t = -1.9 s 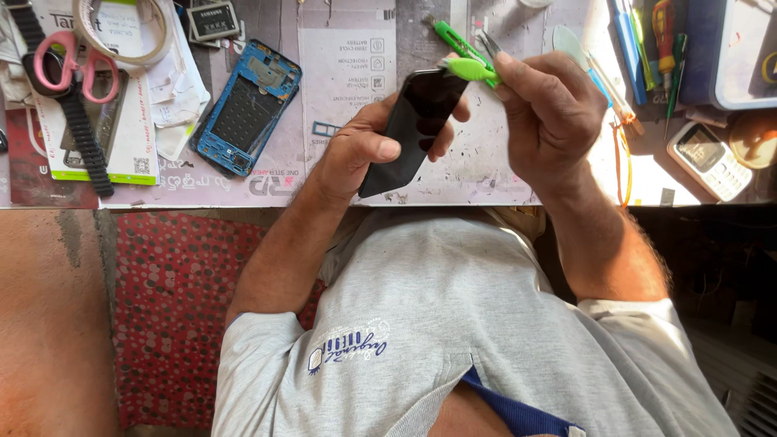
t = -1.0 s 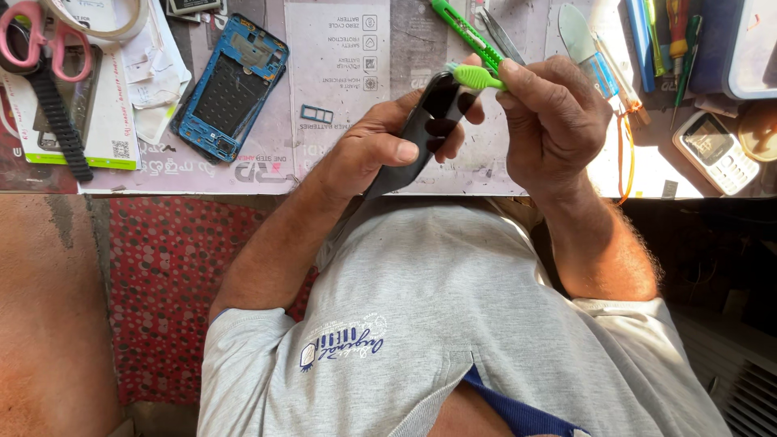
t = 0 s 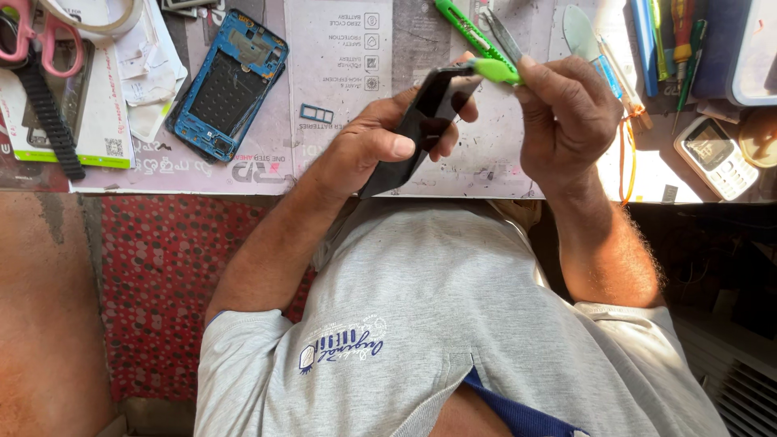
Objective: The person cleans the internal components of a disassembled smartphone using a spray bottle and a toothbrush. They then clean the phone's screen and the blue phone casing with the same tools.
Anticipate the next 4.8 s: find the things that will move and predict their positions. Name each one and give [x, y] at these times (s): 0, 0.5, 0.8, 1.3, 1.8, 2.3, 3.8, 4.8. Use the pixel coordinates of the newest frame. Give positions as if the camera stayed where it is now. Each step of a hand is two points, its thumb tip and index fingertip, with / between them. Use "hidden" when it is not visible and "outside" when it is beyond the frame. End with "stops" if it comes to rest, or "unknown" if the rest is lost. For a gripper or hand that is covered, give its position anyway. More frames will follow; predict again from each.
green toothbrush: [521, 80] [524, 77] [513, 81] [506, 84] [505, 85] [512, 83] [486, 93] [487, 97]
left hand: [406, 152]/[464, 94] [400, 152]/[458, 85] [404, 158]/[459, 87] [400, 156]/[456, 91] [400, 157]/[458, 97] [400, 155]/[454, 89] [402, 150]/[441, 82] [402, 145]/[442, 80]
right hand: [506, 83]/[516, 65] [522, 81]/[519, 71] [511, 90]/[508, 77] [497, 89]/[506, 73] [498, 87]/[505, 72] [504, 84]/[510, 71] [479, 96]/[484, 83] [480, 98]/[482, 88]

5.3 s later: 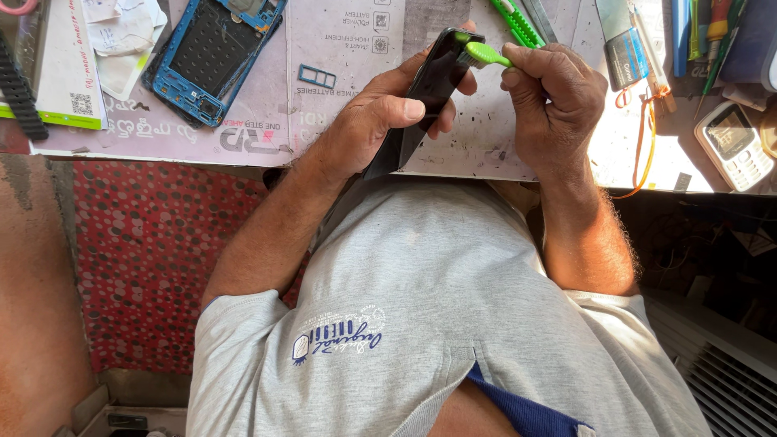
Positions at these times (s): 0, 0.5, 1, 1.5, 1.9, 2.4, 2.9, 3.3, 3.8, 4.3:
black smartphone screen assembly: [424, 100] [425, 101] [426, 101] [427, 102] [425, 100] [404, 91] [403, 87] [396, 80] [385, 86] [382, 84]
green toothbrush: [510, 63] [508, 63] [517, 61] [520, 61] [524, 62] [530, 52] [537, 73] [537, 105] stops
left hand: [415, 118]/[458, 46] [415, 121]/[462, 50] [417, 121]/[461, 56] [416, 124]/[460, 59] [413, 120]/[458, 49] [378, 83]/[457, 18] [368, 74]/outside [364, 67]/[436, 14] [387, 69]/[413, 19] [381, 65]/[410, 17]
right hand: [499, 65]/[506, 53] [501, 64]/[510, 52] [509, 60]/[517, 48] [511, 60]/[519, 47] [518, 60]/[524, 49] [519, 52]/[527, 37] [528, 72]/[532, 60] [480, 84]/[504, 47] [504, 88]/[516, 67] [529, 82]/[536, 70]

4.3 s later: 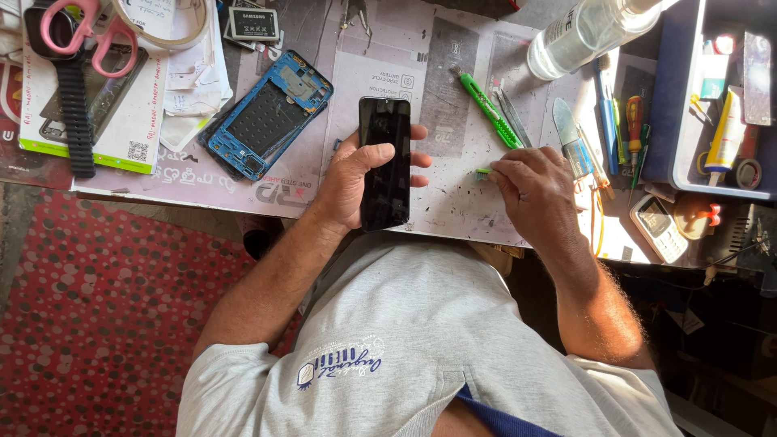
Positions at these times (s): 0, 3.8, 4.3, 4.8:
black smartphone screen assembly: [385, 164] [391, 195] stops
blue phone casing frame: [267, 115] [436, 169] [420, 151] [419, 143]
left hand: [387, 150]/[407, 121] [410, 140]/[410, 167] [400, 114]/[434, 135] unknown

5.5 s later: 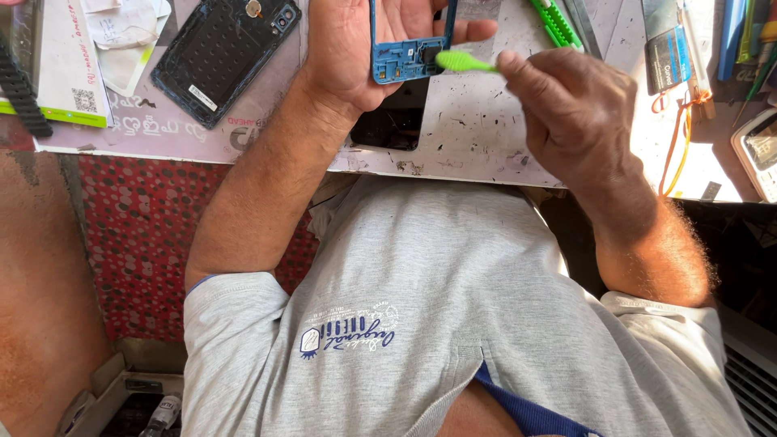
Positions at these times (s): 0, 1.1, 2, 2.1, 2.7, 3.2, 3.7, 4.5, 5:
green toothbrush: [498, 68] [505, 58] [457, 86] [484, 70] [481, 73] [478, 63] [475, 66] [481, 70] [483, 71]
left hand: outside outside outside/[431, 8] outside/[430, 11] outside/[432, 7] outside/[432, 7] outside/[431, 11] outside/[446, 4] outside/[444, 4]
right hand: [522, 66]/[504, 55] [510, 76]/[496, 59] [470, 93]/[463, 73] [474, 88]/[468, 65] [479, 89]/[469, 65] [474, 88]/[464, 64] [473, 77]/[466, 55] [474, 83]/[475, 57] [478, 82]/[480, 60]

